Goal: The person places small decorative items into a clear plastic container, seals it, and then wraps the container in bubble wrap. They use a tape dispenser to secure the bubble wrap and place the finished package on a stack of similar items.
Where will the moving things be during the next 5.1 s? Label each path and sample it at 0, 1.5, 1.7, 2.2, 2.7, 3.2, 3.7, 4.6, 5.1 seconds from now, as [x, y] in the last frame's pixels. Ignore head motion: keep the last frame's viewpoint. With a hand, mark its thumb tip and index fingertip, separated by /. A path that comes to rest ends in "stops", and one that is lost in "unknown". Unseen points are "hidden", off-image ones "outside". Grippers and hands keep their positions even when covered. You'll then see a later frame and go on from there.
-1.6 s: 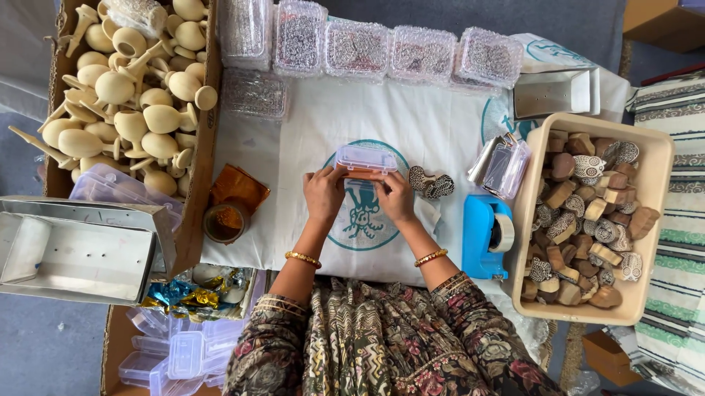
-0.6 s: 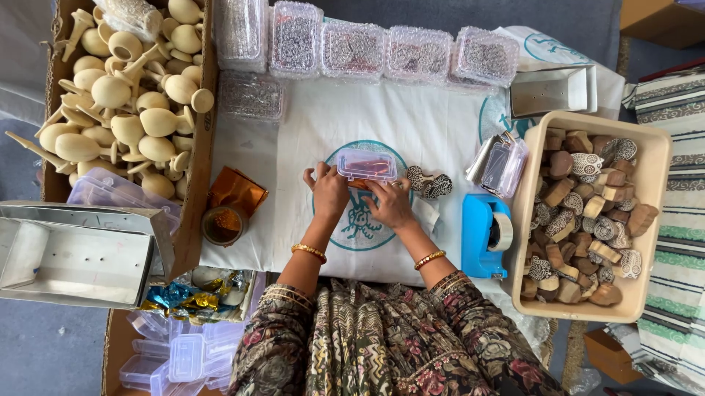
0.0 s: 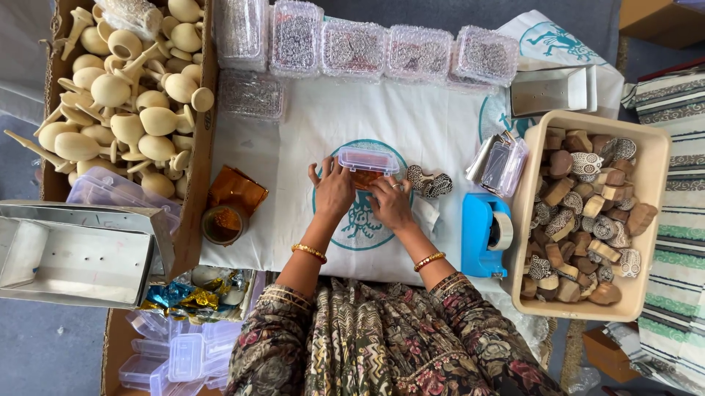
carved wooden stamp block, tree pattern: [418, 177] [412, 176] [407, 180] [387, 180] [361, 167] [350, 165] hidden hidden hidden
carved wooden stamp block, leaf pattern: [438, 185] [438, 185] [438, 185] [438, 185] [438, 185] [438, 185] [438, 185] [392, 194] [375, 174]
left hand: [347, 178]/[348, 163] [350, 193]/[356, 180] [352, 191]/[355, 183] [346, 192]/[351, 186] [346, 192]/[352, 179] [343, 192]/[345, 176] [351, 192]/[358, 171] [356, 183]/[361, 159] [353, 185]/[357, 163]
right hand: [368, 198]/[368, 188] [410, 189]/[408, 163] [402, 193]/[405, 164] [369, 183]/[387, 173] [345, 166]/[368, 156] [338, 164]/[356, 157] [376, 179]/[378, 169] [383, 205]/[385, 175] [369, 186]/[375, 153]

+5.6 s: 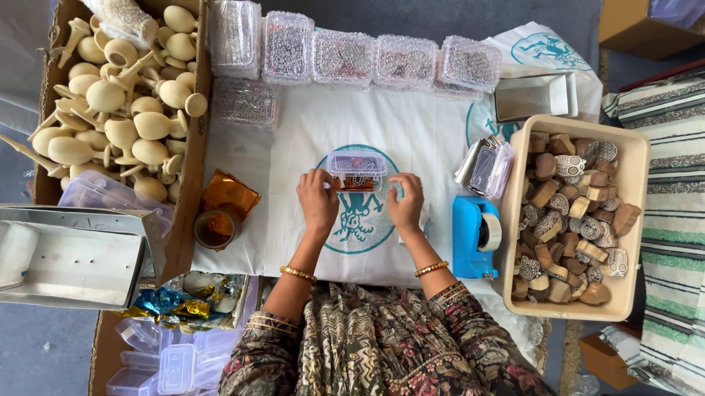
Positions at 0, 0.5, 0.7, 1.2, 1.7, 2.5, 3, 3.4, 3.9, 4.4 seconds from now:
left hand: [330, 190]/[333, 180] [336, 207]/[344, 177] [335, 206]/[345, 176] [344, 189]/[348, 159] [340, 196]/[346, 154] [359, 202]/[357, 193] [351, 202]/[352, 206] [355, 209]/[358, 212] [354, 209]/[356, 209] [357, 216]/[357, 213]
right hand: [389, 189]/[387, 181] [363, 207]/[369, 175] [361, 209]/[368, 177] [360, 192]/[363, 158] [365, 195]/[361, 156] [363, 197]/[367, 164] [360, 209]/[366, 184] [364, 212]/[362, 208] [359, 217]/[367, 205] [359, 218]/[363, 199]

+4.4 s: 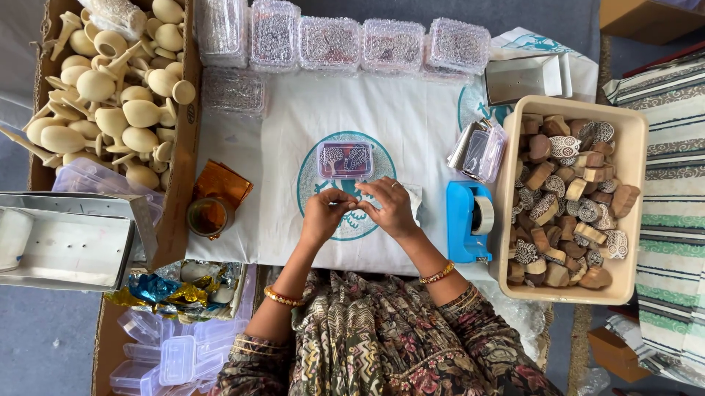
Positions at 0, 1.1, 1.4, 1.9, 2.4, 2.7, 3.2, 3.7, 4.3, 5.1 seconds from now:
left hand: [353, 203]/[353, 200] [349, 201]/[353, 203] [352, 203]/[365, 199] [350, 198]/[368, 191] [353, 196]/[359, 200] [356, 199]/[363, 203] [363, 201]/[363, 194] [333, 201]/[334, 201] [250, 281]/[249, 280] [330, 174]/[327, 145]
right hand: [354, 205]/[357, 185] [358, 203]/[356, 200] [356, 198]/[360, 198] [361, 194]/[366, 198] [360, 196]/[363, 198] [363, 202]/[360, 201] [367, 195]/[365, 199] [355, 210]/[347, 207] [369, 193]/[366, 166] [358, 180]/[352, 151]

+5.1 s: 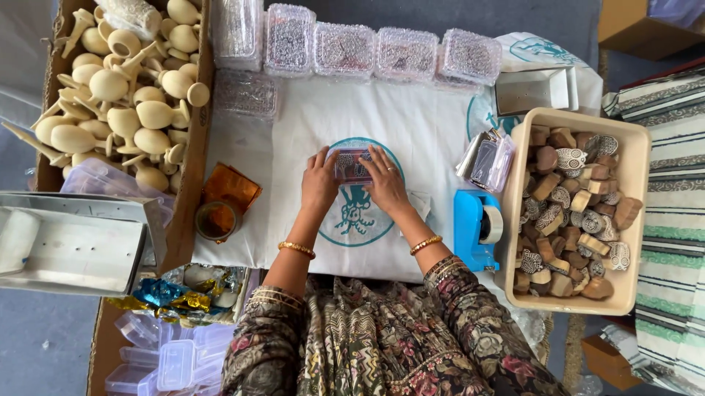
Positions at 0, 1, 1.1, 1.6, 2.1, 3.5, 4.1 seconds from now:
left hand: [338, 181]/[336, 151] [347, 189]/[344, 152] [346, 189]/[345, 152] [348, 196]/[347, 152] [343, 195]/[339, 157] [261, 260]/[257, 261] [277, 260]/[277, 258]
right hand: [366, 187]/[361, 159] [364, 189]/[373, 146] [366, 191]/[373, 148] [370, 197]/[379, 151] [371, 192]/[379, 150] [355, 197]/[366, 160] [346, 186]/[346, 151]

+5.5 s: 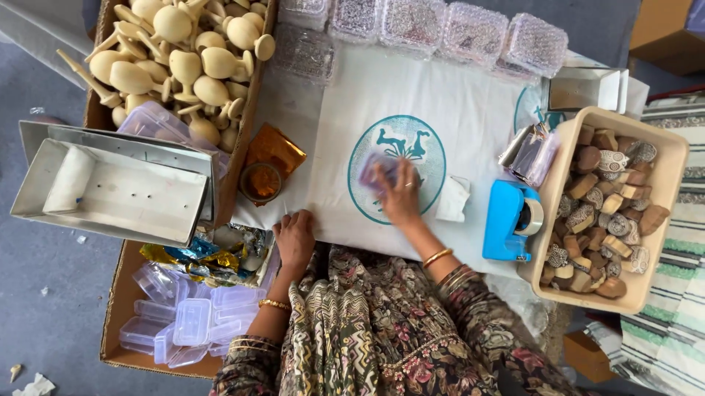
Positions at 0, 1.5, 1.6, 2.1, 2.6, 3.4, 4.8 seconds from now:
clear lilac plastic box with hinged lid: [381, 175] [412, 142] stops
left hand: [308, 222]/[309, 218] [293, 247]/[294, 247] [289, 252]/[289, 253] [391, 241]/[379, 250] [474, 254]/[465, 255] [469, 260]/[461, 258] [515, 335]/[544, 331]
right hand: [371, 192]/[375, 166] [389, 214]/[388, 212] [387, 221]/[384, 220] [454, 283]/[464, 283] [478, 285]/[483, 284] [496, 277]/[504, 279] [495, 329]/[499, 327]

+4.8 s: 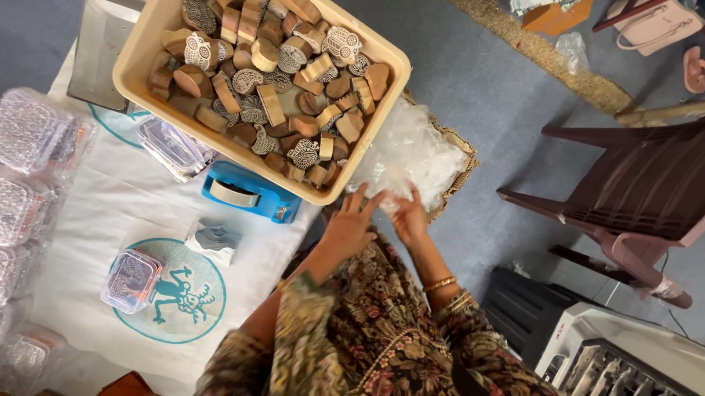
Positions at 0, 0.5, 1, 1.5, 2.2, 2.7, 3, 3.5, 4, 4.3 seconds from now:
clear bubble wrap sheet: [391, 192] [360, 204] [299, 223] [262, 268] [155, 352] [178, 310] [175, 312] [194, 304] [197, 298] [200, 290]
left hand: [377, 232]/[384, 194] [358, 217]/[367, 212] [278, 236]/[288, 232] [210, 280]/[228, 250] outside/[131, 373] [191, 347]/[160, 336] [208, 332]/[167, 348] [220, 328]/[211, 317] [242, 295]/[223, 280] [262, 292]/[238, 278]
right hand: [398, 198]/[407, 180] [363, 173]/[358, 155] [376, 125]/[375, 120] [291, 207]/[273, 187] [168, 292]/[167, 285] [183, 264]/[177, 260] [182, 278]/[173, 270] [211, 248]/[208, 241] [202, 270]/[186, 277] [176, 240]/[175, 240]

